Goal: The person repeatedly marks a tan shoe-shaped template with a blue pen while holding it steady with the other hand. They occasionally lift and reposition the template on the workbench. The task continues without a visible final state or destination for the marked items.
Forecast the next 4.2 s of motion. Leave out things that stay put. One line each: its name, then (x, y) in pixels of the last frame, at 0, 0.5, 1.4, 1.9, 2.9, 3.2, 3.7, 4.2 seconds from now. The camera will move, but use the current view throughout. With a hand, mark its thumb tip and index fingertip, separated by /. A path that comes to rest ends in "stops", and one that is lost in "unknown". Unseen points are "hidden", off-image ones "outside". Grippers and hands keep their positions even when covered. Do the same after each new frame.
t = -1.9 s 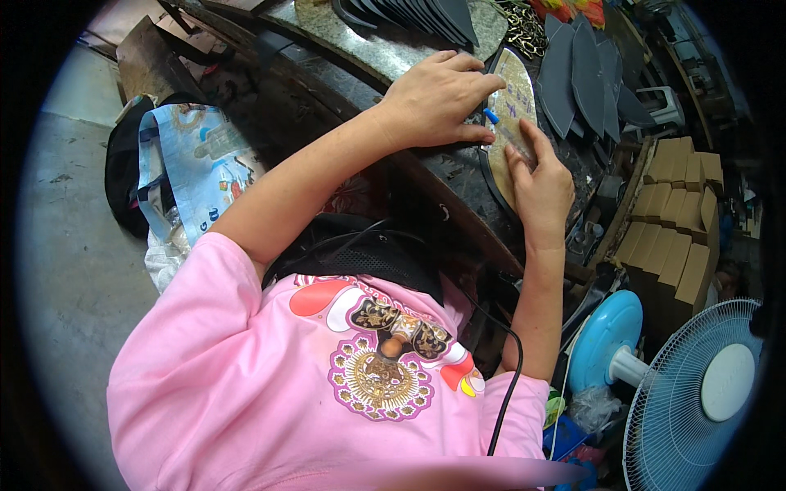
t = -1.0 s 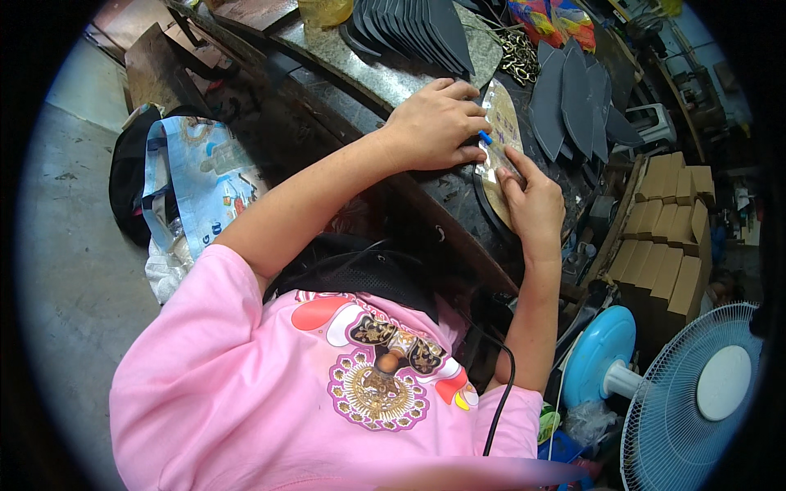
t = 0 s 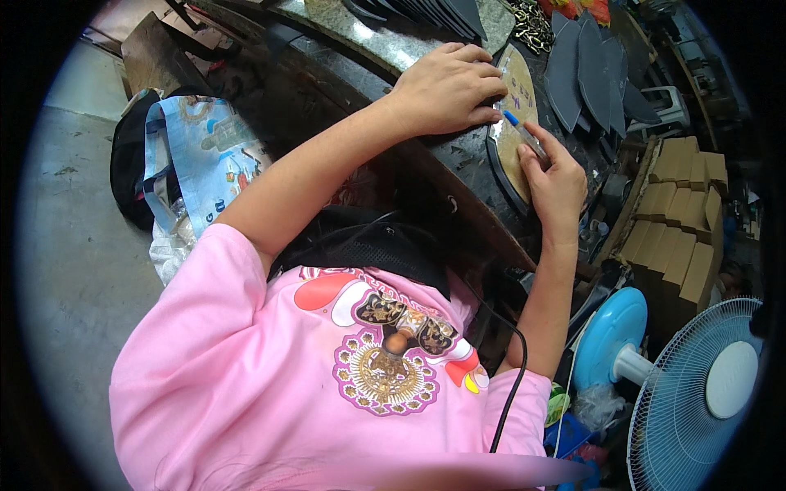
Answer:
tan cardboard template: (515, 123) (515, 124) (516, 106) (516, 94) (512, 149) (515, 145) (516, 127) (517, 124)
blue-capped pen: (526, 134) (528, 136) (554, 127) (547, 118) (537, 92) (539, 76) (558, 54) (562, 48)
left hand: (494, 116)/(502, 88) (494, 121)/(500, 91) (493, 121)/(498, 93) (493, 125)/(493, 94) (492, 128)/(501, 70) (493, 129)/(497, 77) (491, 133)/(497, 93) (490, 132)/(498, 92)
right hand: (522, 149)/(528, 128) (520, 153)/(528, 131) (512, 121)/(519, 129) (506, 111)/(513, 116) (507, 86)/(509, 88) (507, 74)/(509, 76) (522, 49)/(522, 53) (534, 36)/(533, 40)

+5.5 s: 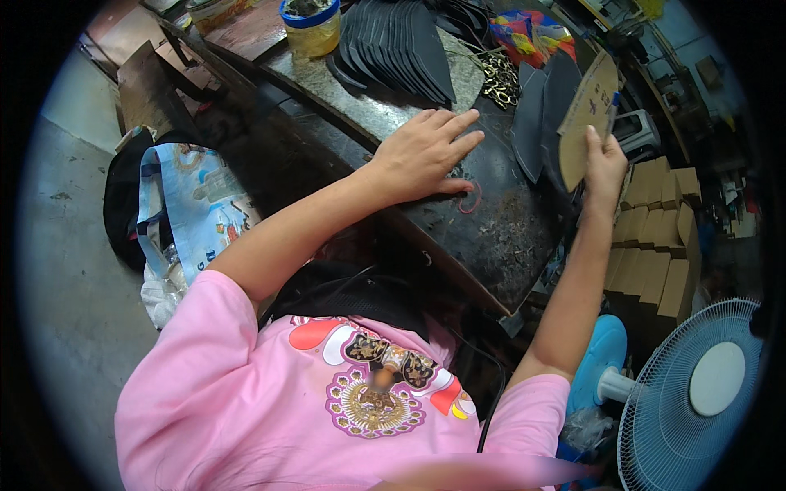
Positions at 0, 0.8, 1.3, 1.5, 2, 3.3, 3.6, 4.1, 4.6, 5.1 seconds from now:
tan cardboard template: (587, 120) (494, 166) (517, 160) (523, 157) (497, 164) (489, 171) stops
blue-capped pen: (610, 119) (507, 164) (545, 158) (557, 158) (530, 162) (495, 173) (495, 171) (491, 169) (492, 167) (487, 170)
dark gray leaf-shaped piece: (560, 108) (557, 134) stops
dark gray leaf-shaped piece: (431, 55) (426, 38) (483, 108) (482, 151) (472, 193) (467, 202) stops
left hand: (466, 186)/(482, 132) (450, 104)/(447, 93) (491, 185)/(494, 176) (476, 223)/(490, 214) (465, 171)/(472, 145) (468, 181)/(474, 151) (468, 181)/(474, 150) (469, 168)/(471, 148) (470, 168)/(471, 146) (466, 176)/(472, 150)
right hand: (586, 128)/(582, 132) (507, 177)/(526, 154) (535, 170)/(536, 150) (544, 173)/(543, 153) (515, 177)/(514, 161) (501, 188)/(501, 172) (504, 188)/(503, 168) (492, 183)/(501, 173) stops

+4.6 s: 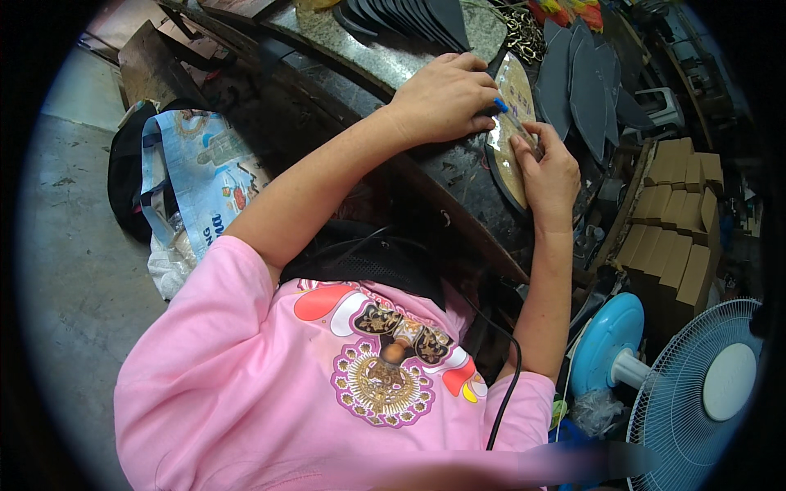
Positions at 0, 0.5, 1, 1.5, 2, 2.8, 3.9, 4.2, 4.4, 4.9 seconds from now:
tan cardboard template: (513, 128) (512, 128) (514, 128) (513, 109) (510, 105) (514, 135) (512, 134) (512, 133) (513, 130) hidden
blue-capped pen: (517, 124) (511, 127) (568, 115) (544, 121) (539, 113) (553, 79) (529, 53) (539, 53) (560, 60) (556, 57)
left hand: (493, 124)/(495, 101) (489, 133)/(495, 105) (492, 135)/(499, 104) (493, 130)/(497, 102) (481, 136)/(501, 90) (483, 137)/(501, 81) (483, 140)/(491, 105) stops
right hand: (516, 137)/(526, 128) (513, 140)/(524, 131) (550, 126)/(554, 128) (501, 122)/(510, 123) (497, 116)/(506, 117) (515, 76)/(516, 79) (508, 50)/(514, 49) (506, 52)/(511, 52) (528, 49)/(528, 51) (520, 49)/(520, 51)

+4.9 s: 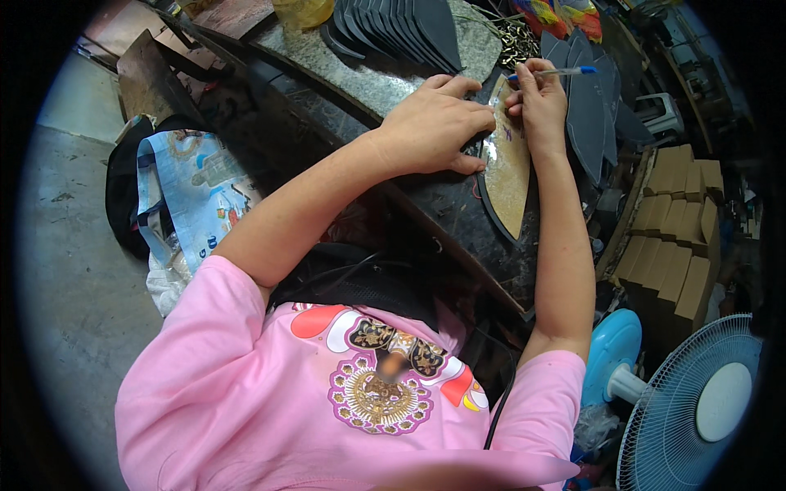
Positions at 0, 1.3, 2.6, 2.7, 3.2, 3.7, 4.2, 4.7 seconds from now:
tan cardboard template: hidden (506, 152) (601, 107) (535, 138) (568, 144) (573, 143) (568, 152) (523, 177)
blue-capped pen: (553, 72) (539, 63) (651, 119) (574, 129) (604, 160) (610, 153) (609, 158) (570, 159)
dark gray leaf-shaped piece: hidden hidden hidden (437, 29) (432, 11) (449, 21) (492, 163) (490, 184)
right hand: (515, 65)/(516, 66) (518, 54)/(520, 59) (617, 119)/(615, 120) (560, 147)/(561, 149) (584, 157)/(583, 159) (588, 155)/(587, 156) (588, 157)/(594, 146) (540, 180)/(544, 159)

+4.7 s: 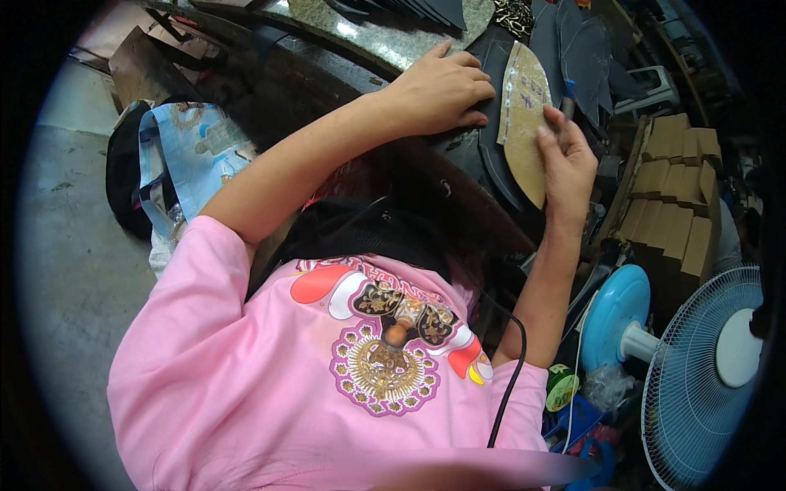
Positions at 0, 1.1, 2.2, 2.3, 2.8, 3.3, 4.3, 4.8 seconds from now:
tan cardboard template: (524, 123) (507, 122) stops
blue-capped pen: (567, 104) (527, 120) (524, 117) (523, 117) (521, 116) (518, 119) (551, 115) (547, 99)
dark gray leaf-shaped piece: (494, 129) (485, 150) (486, 154) (486, 156) stops
left hand: (480, 120)/(488, 90) (490, 124)/(496, 66) (490, 126)/(488, 85) (491, 125)/(487, 85) (491, 125)/(486, 84) (490, 127)/(486, 85) (479, 134)/(491, 87) (479, 135)/(492, 73)
right hand: (541, 124)/(543, 107) (514, 134)/(531, 110) (514, 135)/(523, 116) (514, 136)/(523, 116) (514, 135)/(522, 116) (513, 139)/(524, 121) (524, 112)/(523, 108) (515, 94)/(516, 88)

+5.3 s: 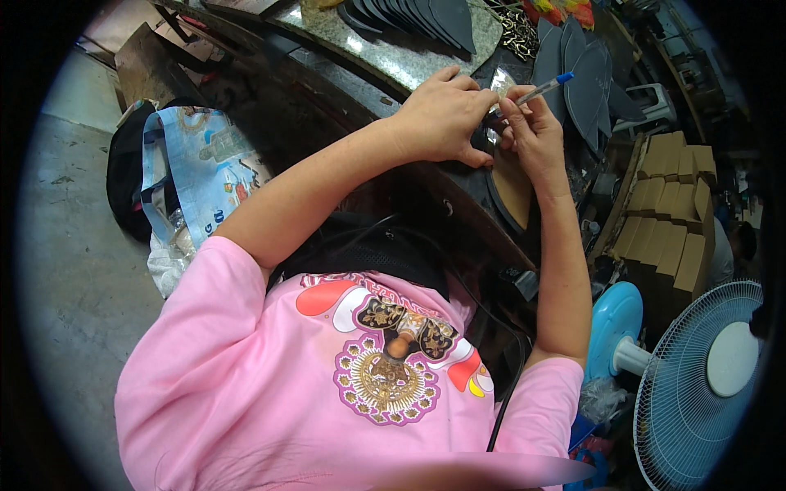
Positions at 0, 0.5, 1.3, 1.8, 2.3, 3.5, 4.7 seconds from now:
tan cardboard template: (510, 162) (509, 156) (510, 147) (510, 147) (509, 149) (595, 91) (558, 134)
blue-capped pen: (532, 95) (532, 92) (533, 59) (518, 60) (532, 50) (622, 78) (606, 150)
dark gray leaf-shaped piece: (490, 184) (490, 184) (490, 184) (490, 184) (490, 184) (566, 58) (593, 81)
dark gray leaf-shaped piece: hidden hidden hidden hidden (453, 16) (453, 16) (505, 114)
left hand: (480, 159)/(491, 99) (482, 159)/(489, 99) (481, 158)/(488, 106) (481, 157)/(490, 108) (481, 159)/(493, 113) (490, 157)/(512, 92) (499, 200)/(499, 196)
right hand: (502, 99)/(502, 94) (504, 93)/(506, 89) (507, 61)/(509, 59) (509, 46)/(513, 49) (509, 49)/(510, 50) (595, 91)/(595, 93) (573, 148)/(578, 133)

